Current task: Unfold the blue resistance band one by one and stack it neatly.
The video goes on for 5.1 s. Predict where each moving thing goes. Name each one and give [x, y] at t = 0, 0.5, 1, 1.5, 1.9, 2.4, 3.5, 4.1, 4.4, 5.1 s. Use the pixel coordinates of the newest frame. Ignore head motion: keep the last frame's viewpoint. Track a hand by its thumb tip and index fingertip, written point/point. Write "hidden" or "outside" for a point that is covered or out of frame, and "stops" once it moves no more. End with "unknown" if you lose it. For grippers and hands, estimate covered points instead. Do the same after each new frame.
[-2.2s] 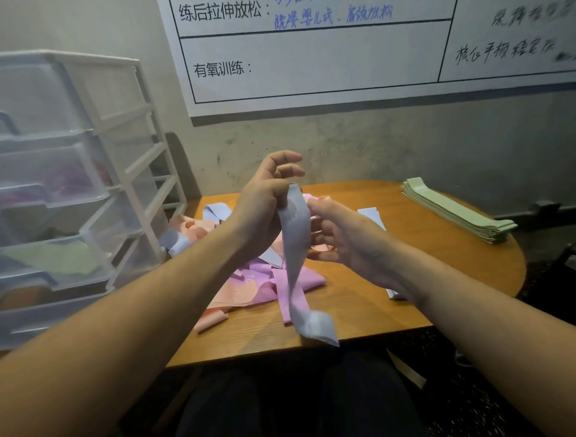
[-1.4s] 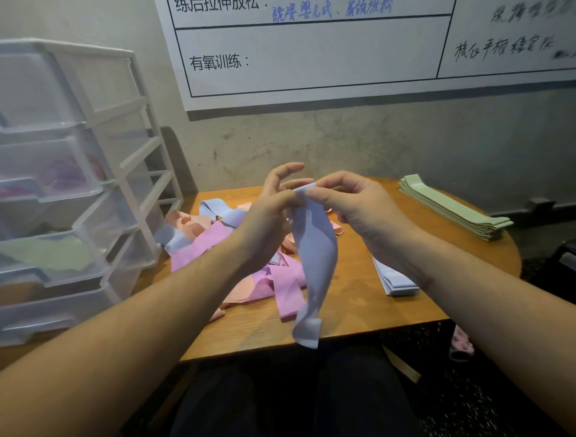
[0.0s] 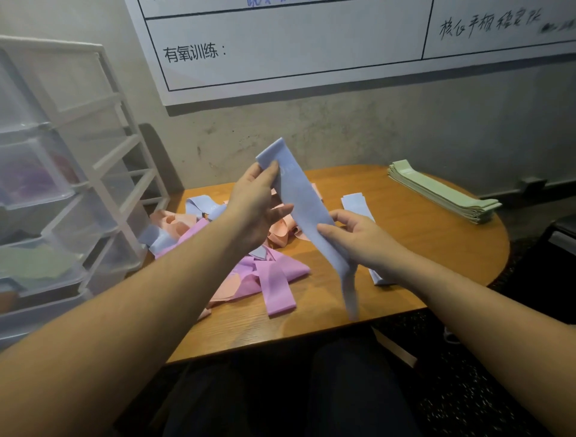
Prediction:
blue resistance band: [313, 219] [348, 209] [386, 215] [371, 225] [370, 236] [370, 239] [372, 231] [359, 230] stops
blue resistance band: [259, 252] [259, 252] [259, 252] [259, 252] [259, 252] [259, 252] [259, 252] [259, 252] [259, 252] [241, 246]
left hand: [276, 163]/[284, 159] [307, 185]/[310, 172] [337, 178]/[338, 175] [349, 189]/[345, 185] [353, 195]/[347, 194] [351, 196]/[349, 189] [353, 195]/[351, 185] [277, 244]/[281, 244] [245, 258]/[251, 255] [231, 259]/[223, 240]
right hand: [318, 224]/[312, 227] [374, 233]/[365, 239] [415, 238]/[413, 230] [390, 244]/[376, 236] [384, 257]/[378, 251] [383, 264]/[378, 238] [384, 259]/[376, 251] [324, 241]/[315, 237] [289, 240]/[281, 228] [240, 246]/[239, 237]

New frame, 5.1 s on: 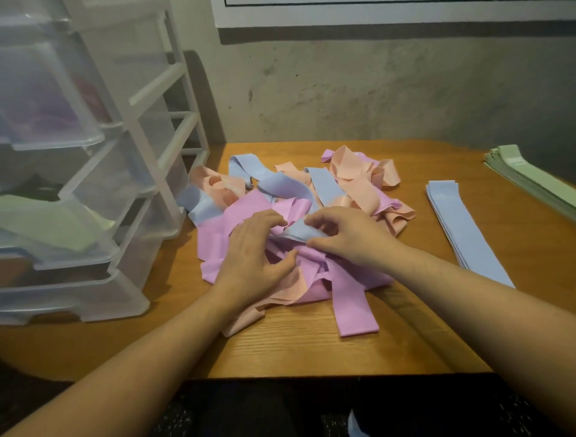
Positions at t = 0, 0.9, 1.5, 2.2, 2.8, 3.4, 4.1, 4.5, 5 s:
blue resistance band: [303, 232] [347, 223] [332, 279] [379, 268] [389, 264] [452, 295] [477, 284] [464, 246] [497, 232]
left hand: [295, 252]/[285, 224] [299, 258]/[298, 226] [301, 265]/[302, 250] [351, 225]/[354, 223] [363, 179]/[363, 177] [478, 165]/[453, 162] [479, 195]/[491, 180] [442, 187]/[440, 176] [447, 166]/[442, 151]
right hand: [306, 236]/[304, 221] [362, 197]/[357, 199] [332, 279]/[338, 271] [369, 250]/[354, 263] [420, 253]/[403, 242] [479, 196]/[476, 191] [562, 185]/[512, 223] [481, 281]/[472, 275] [525, 262]/[517, 243]

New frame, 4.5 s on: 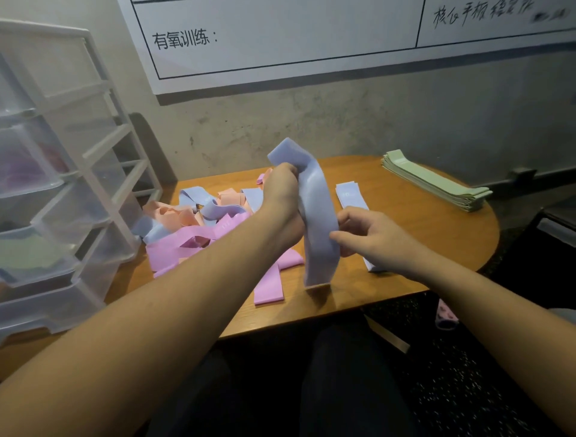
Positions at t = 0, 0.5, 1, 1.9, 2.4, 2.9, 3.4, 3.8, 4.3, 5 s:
blue resistance band: [319, 214] [353, 204] [374, 202] [366, 220] [349, 209] stops
blue resistance band: [221, 211] [221, 211] [221, 211] [221, 211] [221, 211] [221, 211] [221, 211] [211, 208] [227, 216] [267, 236]
left hand: [299, 179]/[306, 175] [317, 168]/[314, 159] [342, 165]/[342, 163] [345, 188]/[340, 180] [340, 177]/[341, 167] [283, 212]/[287, 207] [233, 233]/[228, 225] [229, 234]/[224, 228] [226, 236]/[207, 204] [231, 239]/[229, 213]
right hand: [331, 234]/[326, 232] [367, 220]/[363, 210] [394, 217]/[388, 215] [376, 247]/[371, 228] [376, 227]/[373, 215] [327, 219]/[320, 210] [265, 213]/[258, 206] [217, 200]/[217, 196] [233, 209]/[230, 213] [273, 228]/[266, 215]

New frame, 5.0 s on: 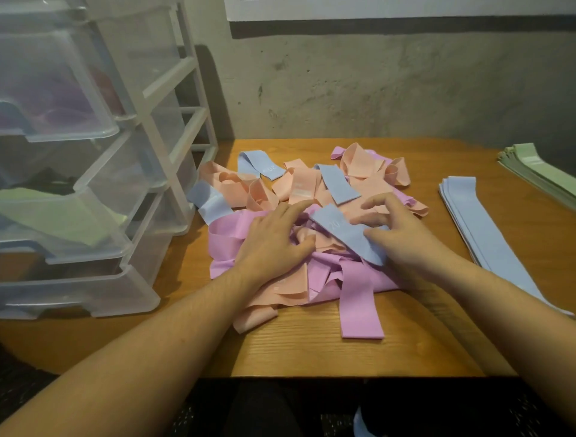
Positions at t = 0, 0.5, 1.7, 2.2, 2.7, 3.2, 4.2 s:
blue resistance band: [349, 234] [362, 248] [453, 246] [473, 222] [488, 209] [501, 210] [462, 239]
left hand: [310, 233]/[311, 199] [317, 242]/[321, 228] [465, 206]/[470, 203] [523, 143]/[514, 158] [516, 94]/[510, 105] [495, 133]/[490, 128] [472, 178]/[464, 171]
right hand: [368, 230]/[362, 211] [358, 249]/[360, 244] [492, 213]/[483, 197] [519, 282]/[508, 258] [538, 281]/[524, 266] outside [519, 278]/[513, 246]

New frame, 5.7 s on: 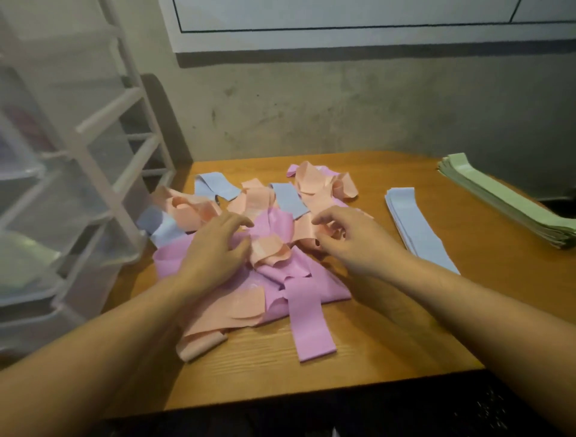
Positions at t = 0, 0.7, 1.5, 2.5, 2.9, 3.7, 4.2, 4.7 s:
blue resistance band: [215, 185] [215, 185] [210, 188] [288, 246] [311, 240] [322, 247] [338, 270] [337, 281]
left hand: [248, 237]/[251, 226] [225, 225]/[223, 220] [223, 220]/[215, 204] [251, 241]/[258, 228] [263, 230]/[263, 219] [288, 281]/[286, 236] [303, 245]/[311, 231] [327, 198]/[340, 198]
right hand: [316, 233]/[310, 221] [246, 200]/[237, 195] [223, 196]/[226, 196] [312, 215]/[297, 216] [336, 218]/[326, 218] [387, 196]/[371, 179] [374, 200]/[339, 199] [378, 224]/[373, 193]

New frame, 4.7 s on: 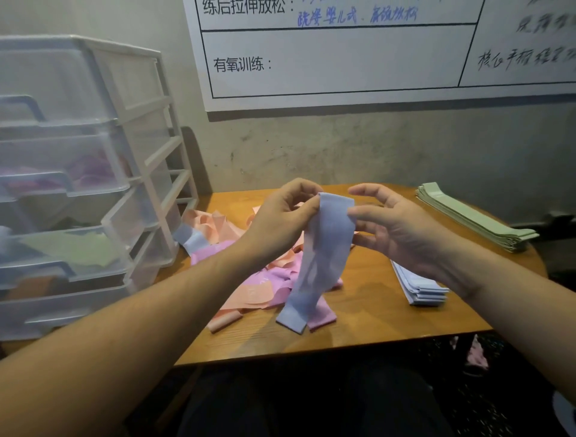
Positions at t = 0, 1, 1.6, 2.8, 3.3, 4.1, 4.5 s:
blue resistance band: [324, 257] [340, 246] [361, 213] [427, 228] [405, 246] [406, 255] [411, 252]
left hand: [314, 199]/[323, 199] [359, 193]/[363, 179] [352, 151]/[359, 150] [389, 197]/[394, 195] [383, 209]/[380, 207] [382, 214]/[374, 202] [393, 216]/[390, 209]
right hand: [346, 213]/[344, 196] [366, 181]/[371, 174] [372, 204]/[347, 206] [449, 255]/[451, 248] [422, 276]/[422, 268] [421, 277]/[411, 256] [419, 262]/[411, 242]

